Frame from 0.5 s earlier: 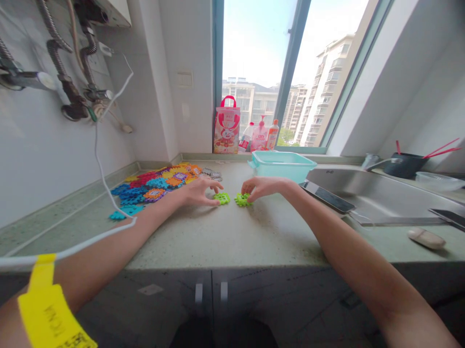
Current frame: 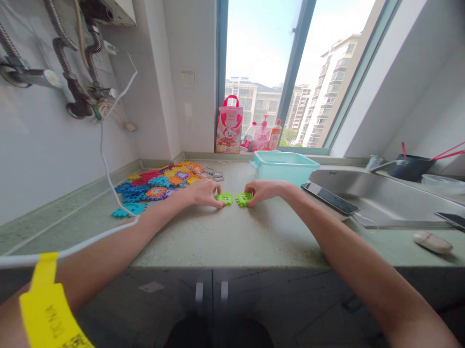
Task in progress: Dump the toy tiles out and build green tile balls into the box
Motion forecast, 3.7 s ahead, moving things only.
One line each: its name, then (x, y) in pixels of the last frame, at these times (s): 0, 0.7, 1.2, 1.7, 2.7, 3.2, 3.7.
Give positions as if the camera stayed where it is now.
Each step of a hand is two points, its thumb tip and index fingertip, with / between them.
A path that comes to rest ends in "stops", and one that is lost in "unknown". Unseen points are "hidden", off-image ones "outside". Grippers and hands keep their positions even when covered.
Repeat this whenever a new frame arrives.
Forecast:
stack of green toy tiles: (243, 199) (232, 201) (232, 200) (234, 199) (289, 155) (293, 167) (297, 181)
green toy tile: (225, 199) (230, 200) hidden hidden (253, 192) (253, 192) (244, 178)
right hand: (250, 207)/(249, 199) (237, 211)/(233, 195) (238, 208)/(236, 199) (238, 207)/(239, 201) (283, 160)/(294, 159) (259, 165)/(260, 166) (246, 185)/(244, 174)

